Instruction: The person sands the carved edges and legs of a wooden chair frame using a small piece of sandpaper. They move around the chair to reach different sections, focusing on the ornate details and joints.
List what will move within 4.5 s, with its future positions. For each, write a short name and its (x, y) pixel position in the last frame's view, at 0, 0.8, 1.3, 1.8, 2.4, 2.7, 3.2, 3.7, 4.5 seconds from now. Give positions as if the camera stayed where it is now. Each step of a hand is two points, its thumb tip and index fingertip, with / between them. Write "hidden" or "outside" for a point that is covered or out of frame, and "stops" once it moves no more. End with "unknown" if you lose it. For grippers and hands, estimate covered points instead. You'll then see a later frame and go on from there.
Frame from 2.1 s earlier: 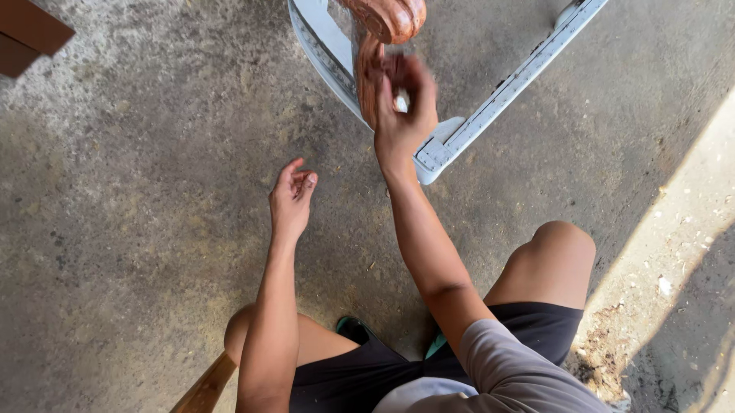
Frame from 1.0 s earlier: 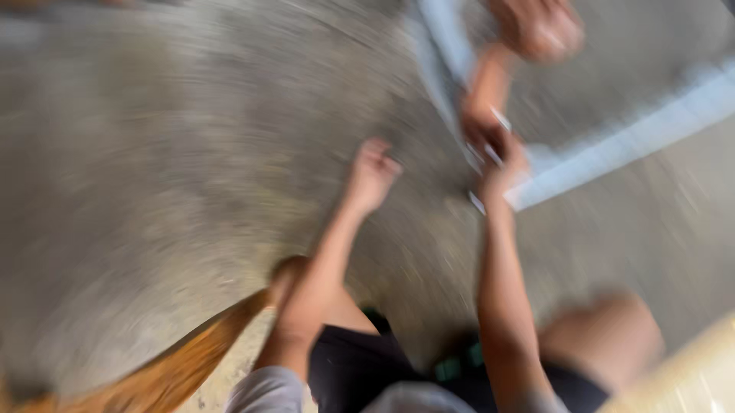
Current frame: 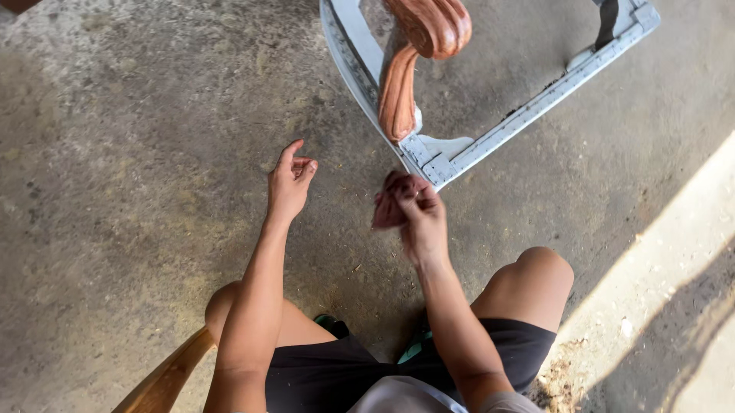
small reddish-brown piece of sandpaper: (390, 204) (362, 159) (404, 139) (397, 105) (417, 103) (419, 97) outside (550, 65) hidden
left hand: (315, 163)/(302, 142) (321, 169)/(312, 145) (319, 172)/(308, 149) (335, 169)/(323, 147) (294, 278)/(263, 261) (268, 249)/(212, 232) (172, 125)/(140, 129) (149, 197)/(107, 171) outside/(69, 385)
right hand: (403, 189)/(404, 174) (372, 152)/(378, 151) (401, 148)/(401, 142) (407, 103)/(416, 79) (436, 77)/(437, 71) (439, 78)/(432, 75) outside (577, 54)/(560, 37) unknown

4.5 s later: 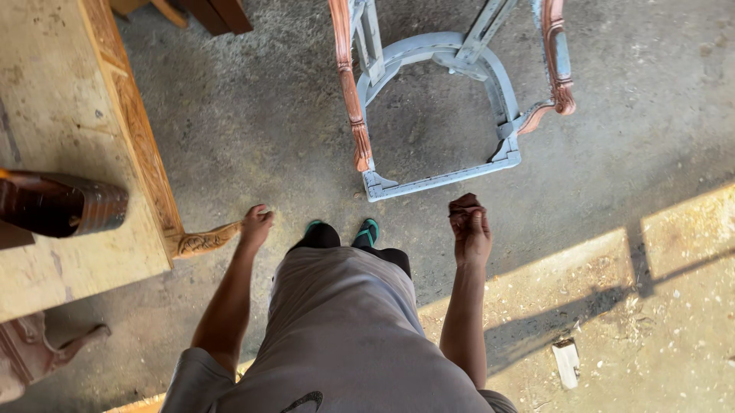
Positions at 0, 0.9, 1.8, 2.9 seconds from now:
small reddish-brown piece of sandpaper: (464, 209) (427, 240) (612, 229) (626, 80)
left hand: (276, 207)/(267, 199) (414, 224)/(419, 226) (611, 225)/(600, 221) (624, 80)/(619, 78)
right hand: (479, 212)/(473, 207) (435, 256)/(433, 252) (639, 240)/(623, 223) (645, 83)/(633, 70)

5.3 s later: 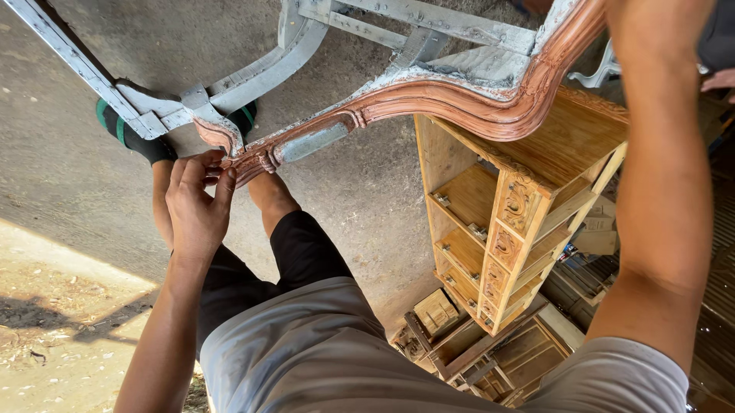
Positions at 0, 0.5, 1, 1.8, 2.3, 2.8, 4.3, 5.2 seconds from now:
small reddish-brown piece of sandpaper: hidden (561, 31) (483, 102) (360, 213) (515, 157) (583, 33) outside outside
left hand: (231, 170)/(220, 153) (231, 171)/(218, 153) (226, 175)/(211, 156) (339, 240)/(330, 219) (377, 254)/(367, 244) (346, 251)/(340, 248) (379, 203)/(370, 205) (376, 208)/(365, 207)

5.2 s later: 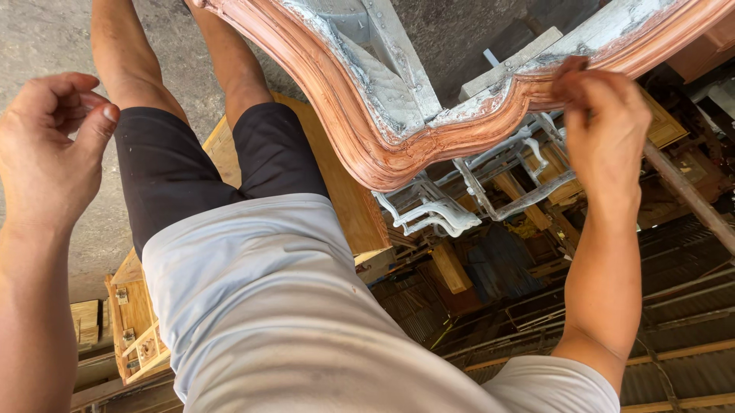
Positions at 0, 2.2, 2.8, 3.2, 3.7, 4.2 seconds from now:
small reddish-brown piece of sandpaper: (568, 76) (575, 74) (437, 136) (360, 131) (274, 10) outside
left hand: (110, 113)/(88, 94) (95, 107)/(96, 108) (79, 112)/(59, 95) (52, 95)/(31, 72) (58, 59)/(27, 24) outside
right hand: (573, 100)/(561, 86) (564, 89)/(562, 79) (443, 167)/(432, 144) (369, 161)/(360, 141) (291, 31)/(277, 22) outside

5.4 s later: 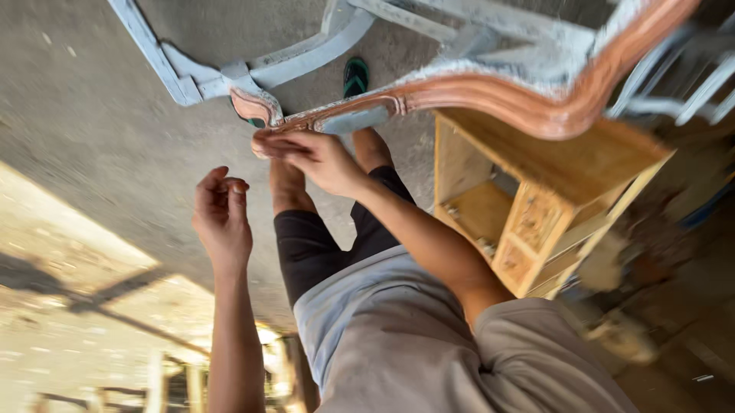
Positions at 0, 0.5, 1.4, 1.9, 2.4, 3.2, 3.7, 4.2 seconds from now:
small reddish-brown piece of sandpaper: (266, 143) (551, 150) (565, 145) (573, 142) (392, 105) (281, 251) (211, 412) outside
left hand: (241, 186)/(231, 172) (325, 192)/(323, 175) (261, 157)/(259, 137) (267, 156)/(267, 137) (267, 188)/(269, 171) (217, 276)/(230, 252) outside/(204, 403) outside
right hand: (291, 158)/(276, 143) (546, 170)/(558, 158) unknown

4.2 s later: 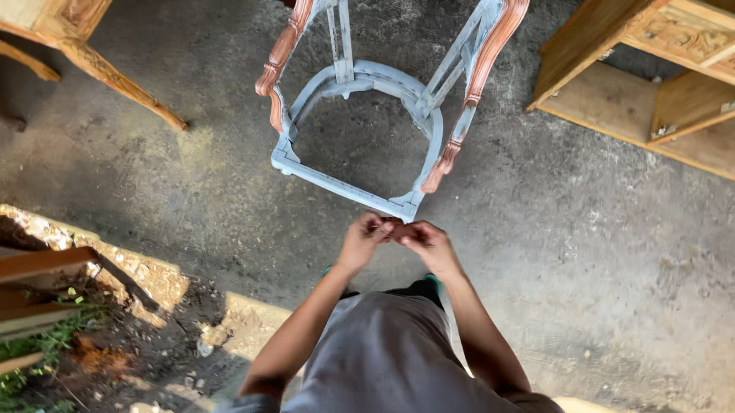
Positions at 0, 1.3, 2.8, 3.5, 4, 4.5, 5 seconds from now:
small reddish-brown piece of sandpaper: (397, 231) (458, 196) outside outside outside outside outside
left hand: (390, 225)/(385, 228) (446, 193)/(445, 194) outside outside outside outside/(527, 2) (531, 21)/(525, 29)
right hand: (406, 241)/(409, 227) (461, 201)/(461, 195) outside outside outside outside outside

